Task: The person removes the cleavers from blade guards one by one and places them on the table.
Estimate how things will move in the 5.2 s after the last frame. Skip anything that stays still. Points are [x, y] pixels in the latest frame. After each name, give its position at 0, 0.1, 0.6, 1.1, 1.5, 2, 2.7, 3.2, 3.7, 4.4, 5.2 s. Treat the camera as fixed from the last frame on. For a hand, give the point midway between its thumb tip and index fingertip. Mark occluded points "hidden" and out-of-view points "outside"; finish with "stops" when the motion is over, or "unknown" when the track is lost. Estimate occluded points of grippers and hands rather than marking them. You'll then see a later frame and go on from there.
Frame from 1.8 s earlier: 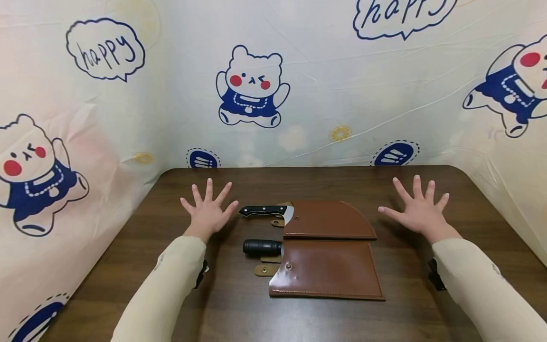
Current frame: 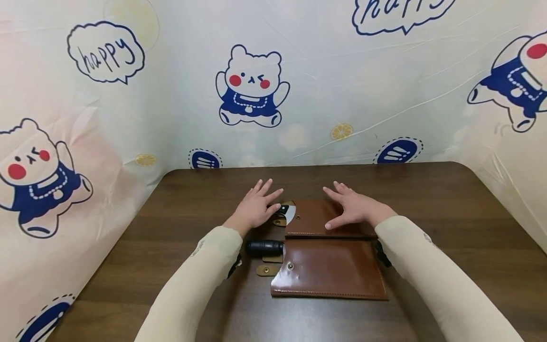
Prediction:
right hand: [317, 207] [316, 209] [315, 216] stops

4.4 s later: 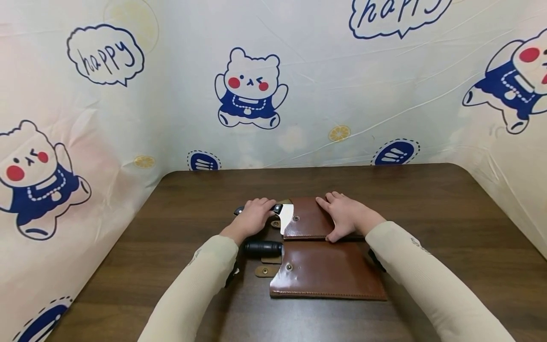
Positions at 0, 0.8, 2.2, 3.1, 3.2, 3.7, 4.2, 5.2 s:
curved brown leather blade guard: [322, 219] [325, 219] [337, 220] [339, 220] [339, 220] [340, 219] [341, 219] [345, 219]
left hand: [267, 208] [266, 208] [258, 209] stops
right hand: [313, 218] [316, 218] [327, 217] [329, 217] [329, 217] [329, 217] [330, 217] [336, 217]

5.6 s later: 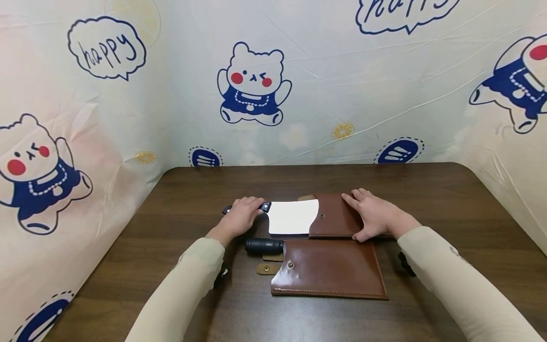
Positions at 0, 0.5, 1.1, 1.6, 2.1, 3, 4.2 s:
silver cleaver with riveted black handle: [282, 216] [281, 216] [280, 217] [279, 216] [278, 217] [276, 217] [271, 217]
curved brown leather blade guard: [350, 219] [353, 218] [353, 218] [357, 218] [359, 219] [365, 219] [369, 219]
right hand: [340, 216] [342, 215] [343, 215] [347, 215] [349, 216] [355, 216] [360, 218]

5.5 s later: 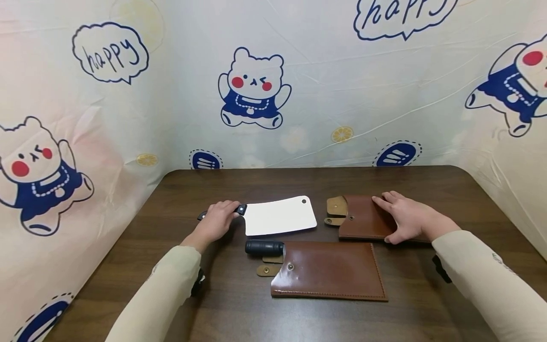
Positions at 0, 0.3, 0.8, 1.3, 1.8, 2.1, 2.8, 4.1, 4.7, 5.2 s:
left hand: [232, 210] [229, 211] [227, 212] [227, 211] [229, 211] [228, 211] [229, 211] [264, 228] [271, 238] [272, 243]
right hand: [372, 218] [373, 219] [372, 222] [372, 222] [373, 222] [373, 222] [373, 222] [326, 229] [313, 246] [309, 259]

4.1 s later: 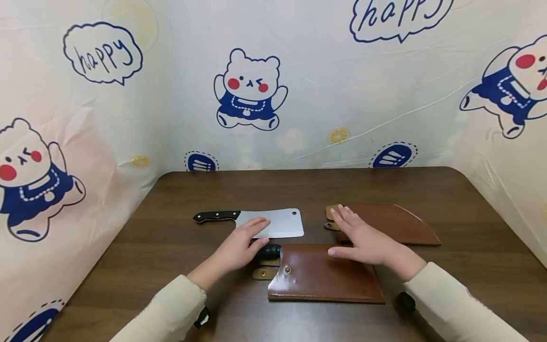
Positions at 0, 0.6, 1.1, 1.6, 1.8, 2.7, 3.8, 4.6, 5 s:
left hand: [261, 230] [268, 241] [269, 246] [269, 249] [269, 250] stops
right hand: [324, 231] [310, 249] [307, 261] [307, 270] [307, 271] [306, 272] [307, 273] stops

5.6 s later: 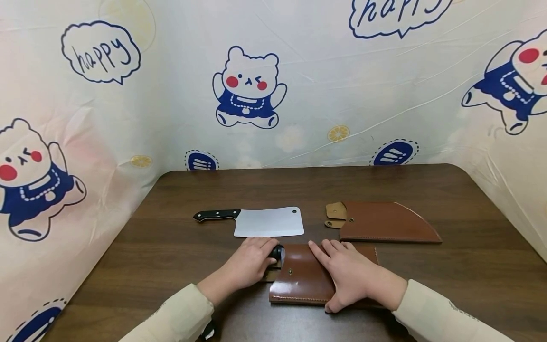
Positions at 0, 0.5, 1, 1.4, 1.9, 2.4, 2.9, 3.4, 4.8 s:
dark cleaver with round black handle: [279, 253] [280, 253] [280, 254] [281, 254] [281, 255] [283, 262] [284, 263] [283, 263] hidden
rectangular brown leather blade guard: [328, 275] [329, 275] [330, 276] [331, 276] [331, 277] [337, 276] [339, 276] [342, 275] [351, 277]
right hand: [309, 274] [310, 275] [311, 275] [313, 275] [312, 276] [318, 276] [320, 275] [322, 273] [332, 275]

